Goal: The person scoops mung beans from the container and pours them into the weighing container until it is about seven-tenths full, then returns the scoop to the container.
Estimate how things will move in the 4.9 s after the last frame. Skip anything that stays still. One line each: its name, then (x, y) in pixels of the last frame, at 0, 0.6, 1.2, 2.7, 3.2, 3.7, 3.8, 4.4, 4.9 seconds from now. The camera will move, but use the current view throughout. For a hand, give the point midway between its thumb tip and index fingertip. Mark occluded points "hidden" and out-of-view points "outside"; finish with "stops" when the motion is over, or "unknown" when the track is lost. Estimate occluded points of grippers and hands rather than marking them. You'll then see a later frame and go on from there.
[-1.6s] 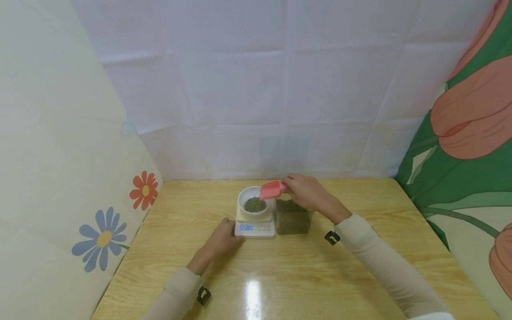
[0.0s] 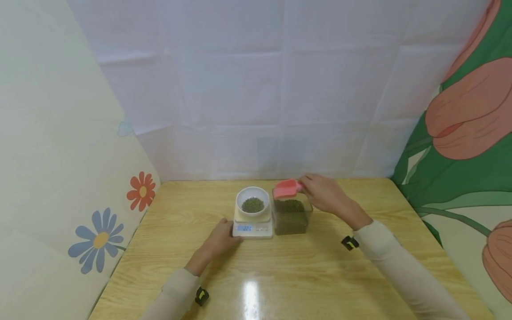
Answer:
pink plastic scoop: (287, 188) (294, 189) (297, 191) (297, 199) (296, 201) (293, 202) stops
right hand: (301, 189) (307, 190) (311, 192) (311, 198) (309, 200) (306, 201) (305, 201) (302, 202) (299, 202)

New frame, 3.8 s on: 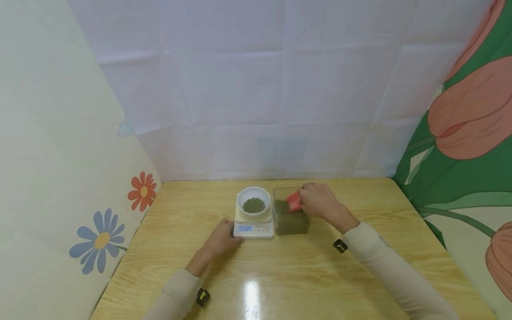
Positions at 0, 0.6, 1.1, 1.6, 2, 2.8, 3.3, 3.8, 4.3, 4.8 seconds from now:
right hand: (307, 201) (304, 202) (301, 203) (296, 206) (296, 208) (295, 205) (296, 203) (298, 201) stops

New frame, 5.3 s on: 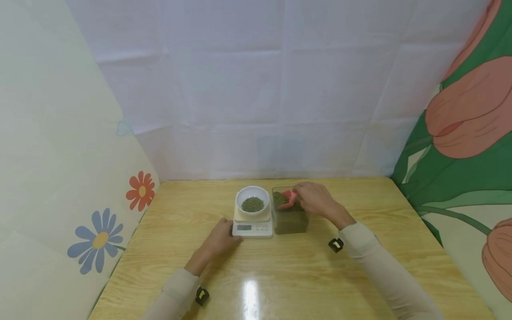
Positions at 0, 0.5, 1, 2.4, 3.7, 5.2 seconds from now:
pink plastic scoop: (287, 198) (287, 197) (287, 197) (290, 194) (291, 191) (278, 188)
right hand: (300, 196) (300, 196) (299, 197) (305, 195) (307, 193) (292, 189)

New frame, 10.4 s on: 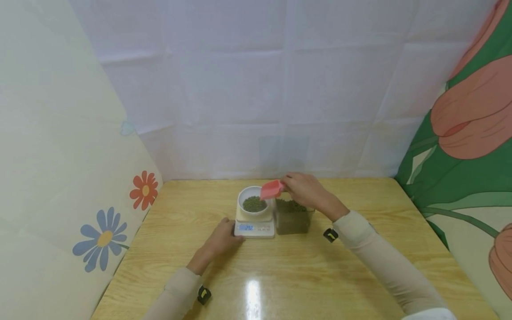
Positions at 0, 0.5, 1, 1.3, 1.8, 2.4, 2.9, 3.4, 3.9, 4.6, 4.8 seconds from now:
pink plastic scoop: (273, 188) (274, 189) (279, 186) (282, 187) (288, 187) (294, 186) (297, 188) (300, 192) (299, 197) stops
right hand: (284, 189) (285, 189) (291, 187) (294, 187) (302, 186) (307, 188) (310, 189) (312, 191) (311, 196) (308, 200) (308, 202)

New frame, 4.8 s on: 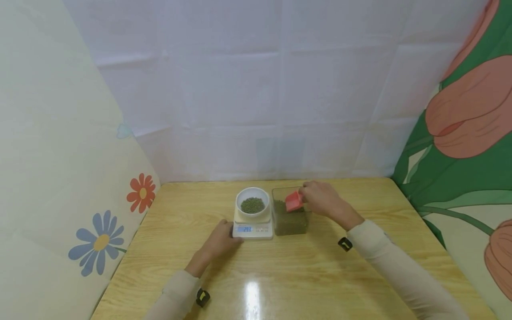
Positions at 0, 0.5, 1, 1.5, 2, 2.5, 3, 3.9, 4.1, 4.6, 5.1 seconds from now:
right hand: (306, 202) (304, 201) (301, 201) (299, 202) (294, 206) (293, 207) (294, 206) (291, 206) (294, 202) (296, 200) (298, 198)

